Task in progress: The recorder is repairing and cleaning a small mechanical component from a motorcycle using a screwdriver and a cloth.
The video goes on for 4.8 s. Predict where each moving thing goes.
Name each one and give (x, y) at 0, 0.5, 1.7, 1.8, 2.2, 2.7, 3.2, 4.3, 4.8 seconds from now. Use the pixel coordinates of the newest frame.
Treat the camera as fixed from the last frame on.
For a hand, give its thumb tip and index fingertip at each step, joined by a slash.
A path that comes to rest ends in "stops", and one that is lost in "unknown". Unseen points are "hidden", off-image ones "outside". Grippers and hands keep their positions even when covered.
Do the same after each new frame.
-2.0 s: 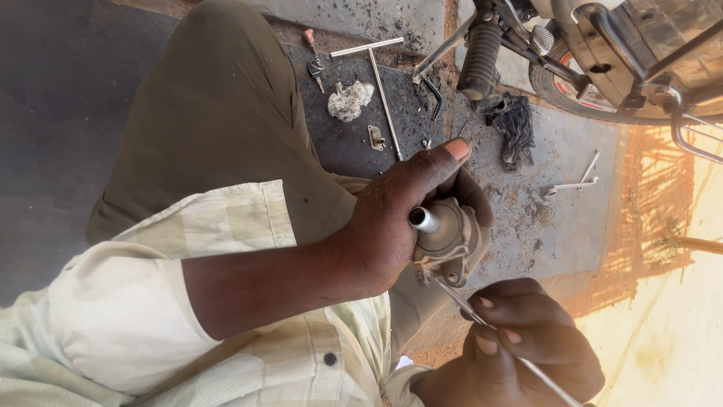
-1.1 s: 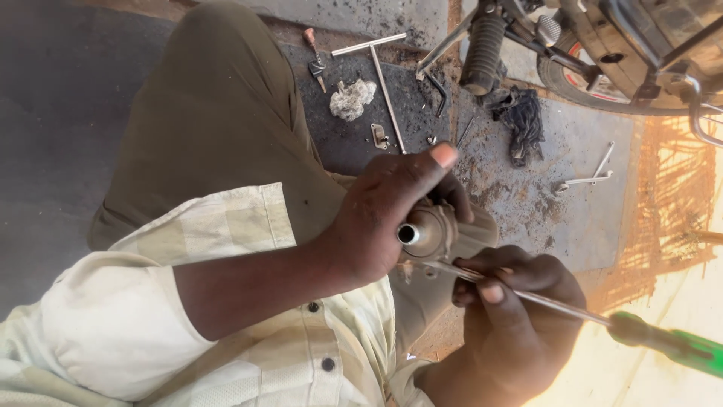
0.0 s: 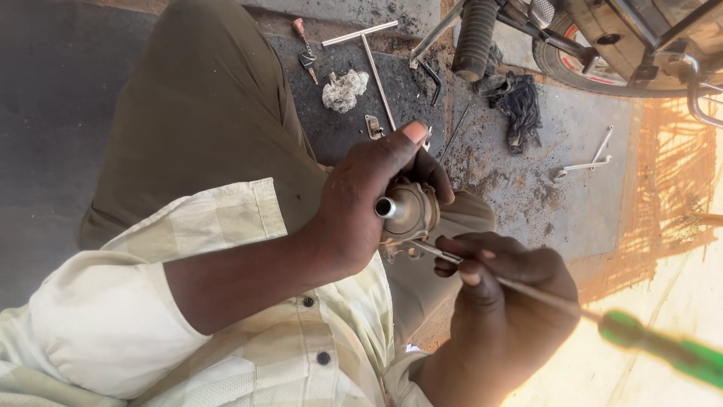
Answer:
metal valve housing with pipe stub: (409, 216) (394, 212) (414, 211) (412, 214) (411, 217) (415, 223) (412, 226) (434, 256) (419, 233)
green-handled screwdriver: (587, 314) (570, 283) (606, 346) (609, 368) (538, 370) (606, 368) (598, 326) (550, 371) (545, 371)
left hand: (410, 129)/(438, 200) (392, 138)/(418, 193) (410, 130)/(438, 184) (404, 128)/(440, 190) (394, 136)/(437, 180) (399, 138)/(441, 179) (415, 161)/(442, 183) (445, 204)/(446, 223) (425, 140)/(444, 210)
right hand: (471, 262)/(486, 266) (454, 247)/(473, 247) (506, 270)/(529, 263) (523, 295)/(566, 287) (461, 302)/(505, 302) (515, 316)/(545, 324) (468, 263)/(504, 284) (511, 307)/(499, 303) (496, 289)/(495, 291)

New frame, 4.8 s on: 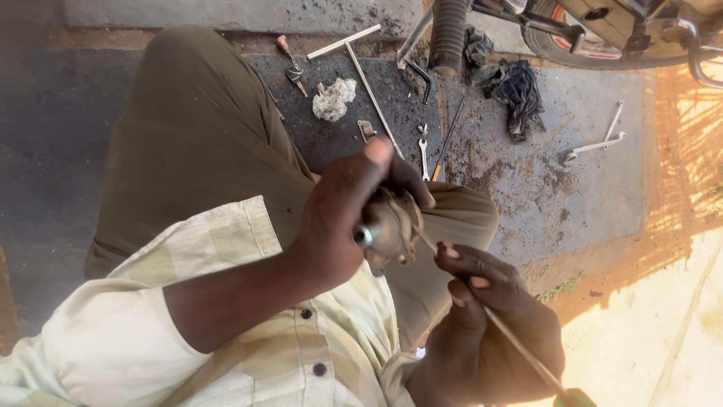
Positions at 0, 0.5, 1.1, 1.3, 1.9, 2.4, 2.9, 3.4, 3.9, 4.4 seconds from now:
metal valve housing with pipe stub: (390, 230) (375, 200) (394, 182) (397, 177) (391, 182) (378, 177) (371, 164) (365, 167) (386, 172) (388, 158)
green-handled screwdriver: (525, 353) (499, 354) (488, 345) (550, 331) (549, 265) (403, 244) (544, 372) (397, 210) (529, 281) (474, 238)
left hand: (375, 139)/(417, 204) (348, 115)/(398, 167) (363, 133)/(389, 149) (369, 137)/(388, 153) (378, 136)/(407, 147) (369, 125)/(404, 137) (364, 128)/(381, 121) (340, 162)/(341, 184) (371, 145)/(388, 115) (363, 131)/(384, 113)
right hand: (470, 275)/(474, 278) (420, 274)/(427, 281) (440, 263)/(440, 271) (470, 271)/(477, 271) (528, 272)/(499, 235) (379, 273)/(372, 278) (489, 352)/(441, 327) (385, 248)/(381, 258) (408, 270)/(410, 287) (446, 272)/(419, 276)

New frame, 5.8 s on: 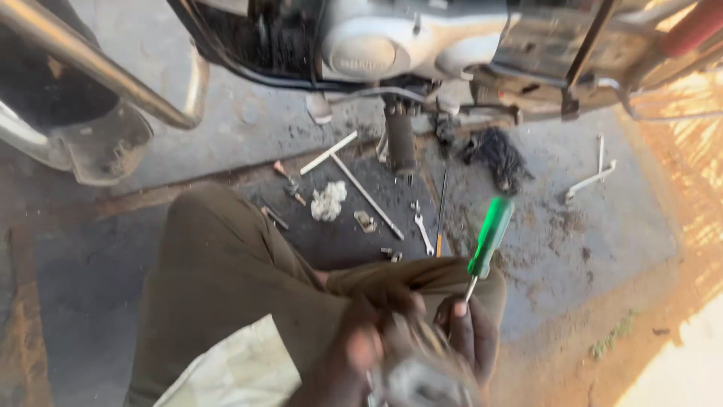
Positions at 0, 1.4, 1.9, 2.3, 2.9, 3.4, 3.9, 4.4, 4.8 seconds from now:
metal valve housing with pipe stub: (416, 367) (278, 219) (285, 245) stops
green-handled screwdriver: (477, 271) (365, 222) (355, 213) (348, 231) stops
left hand: (349, 323)/(395, 290) (255, 205)/(280, 213) (281, 211)/(289, 227) (289, 214)/(293, 226) stops
right hand: (467, 313)/(457, 308) (368, 246)/(371, 249) (340, 237)/(347, 232) (412, 43)/(410, 31) (391, 41)/(390, 36) (402, 54)/(395, 42) (418, 56)/(398, 43) (414, 62)/(414, 59) (413, 56)/(413, 48)

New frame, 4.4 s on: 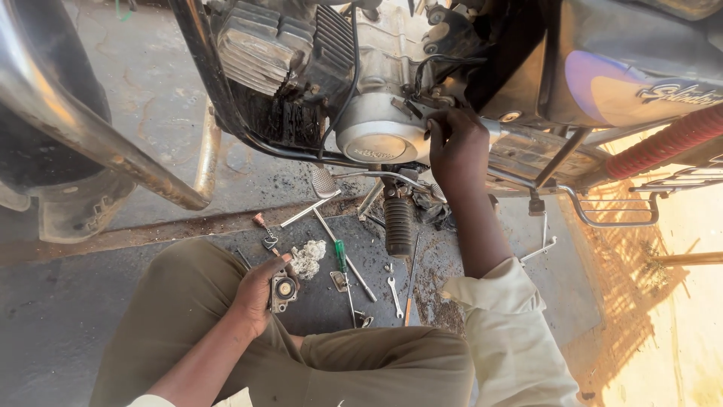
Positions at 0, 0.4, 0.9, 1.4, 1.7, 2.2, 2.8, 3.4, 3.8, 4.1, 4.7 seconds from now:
metal valve housing with pipe stub: (282, 291) (284, 291) (283, 291) (280, 288) (294, 292) (298, 296) (302, 303) (322, 338) (328, 344) (339, 353) (349, 344)
white cleaning rag: (307, 259) (307, 259) (307, 259) (307, 259) (307, 259) (307, 259) (325, 253) (339, 288) (341, 299) (400, 256) (369, 271)
thin metal reed plate: (415, 110) (415, 110) (415, 110) (425, 122) (351, 247) (322, 284) (324, 252) (345, 277) (360, 296) (370, 308) (363, 281)
left hand: (287, 258)/(290, 270) (286, 259)/(290, 270) (285, 256)/(289, 268) (275, 255)/(290, 270) (299, 260)/(307, 261) (313, 283)/(308, 279) (308, 259)/(307, 256) (342, 297)/(337, 302) (341, 304)/(344, 300) (356, 323)/(348, 327) (359, 314)/(346, 313)
right hand: (432, 123)/(432, 121) (430, 115)/(430, 108) (435, 132)/(433, 105) (430, 137)/(433, 124) (368, 255)/(367, 259) (328, 287)/(326, 285) (321, 266)/(328, 249) (346, 284)/(345, 273) (340, 307)/(337, 285) (403, 265)/(396, 254) (368, 283)/(385, 259)

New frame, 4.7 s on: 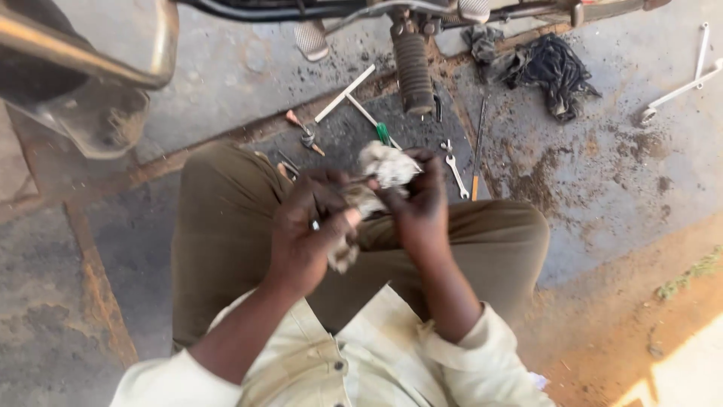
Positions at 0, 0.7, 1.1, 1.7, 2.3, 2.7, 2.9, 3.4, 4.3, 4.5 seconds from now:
metal valve housing with pipe stub: (342, 249) (317, 250) (318, 262) (320, 263) (306, 283) (313, 278) (319, 282) (310, 288) (340, 284) (317, 292)
white cleaning rag: (384, 172) (310, 203) (295, 222) (292, 220) (281, 237) (281, 239) (300, 242) (300, 247) (329, 242) (315, 259)
thin metal reed plate: (359, 181) (349, 195) (346, 195) (342, 196) (323, 213) (337, 214) (346, 223) (362, 219) (388, 215) (439, 201)
left hand: (351, 217)/(337, 217) (331, 206)/(316, 200) (337, 207)/(340, 204) (346, 216)/(343, 209) (318, 226)/(323, 214) (328, 226)/(331, 226) (343, 239)/(336, 237) (340, 247)/(335, 240) (374, 236)/(369, 235) (348, 245)/(347, 254)
right hand: (383, 184)/(401, 155) (367, 196)/(368, 189) (347, 212)/(351, 217) (356, 223)/(360, 227) (337, 229)/(332, 219) (353, 233)/(356, 227) (362, 225)/(357, 218) (383, 216)/(383, 210) (416, 206)/(417, 213) (460, 194)/(459, 203)

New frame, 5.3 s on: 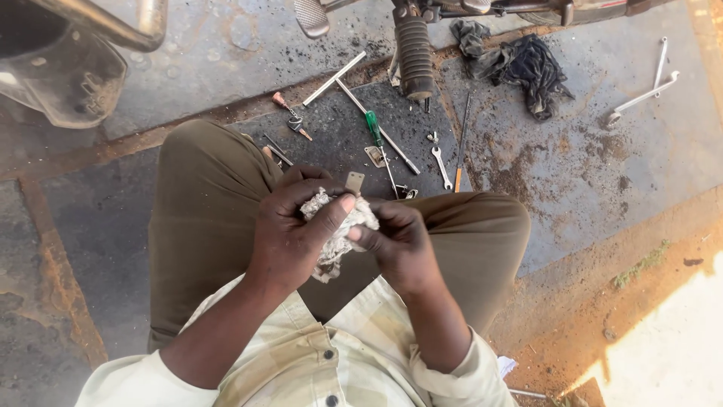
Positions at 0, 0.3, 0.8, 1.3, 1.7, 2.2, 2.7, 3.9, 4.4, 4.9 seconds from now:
metal valve housing with pipe stub: (325, 271) (311, 256) (321, 297) (316, 302) (310, 295) (325, 274) (313, 204) outside hidden hidden
white cleaning rag: (340, 224) (421, 189) (416, 193) (411, 194) (427, 248) (379, 253) (449, 95) (379, 191) (374, 196) (373, 199)
thin metal reed plate: (354, 184) (329, 177) (360, 232) (357, 231) (352, 224) (363, 209) (431, 56) hidden hidden hidden
left hand: (349, 205)/(346, 198) (327, 200)/(328, 199) (355, 248)/(338, 259) (353, 250)/(337, 260) (350, 242)/(344, 247) (358, 222)/(356, 227) (303, 151)/(322, 157) outside outside outside
right hand: (354, 235)/(351, 212) (430, 195)/(419, 172) (435, 178)/(410, 170) (415, 193)/(421, 165) (441, 213)/(431, 211) (369, 218)/(368, 210) (444, 54)/(446, 57) (385, 162)/(388, 168) (376, 169)/(383, 176) (373, 172)/(379, 178)

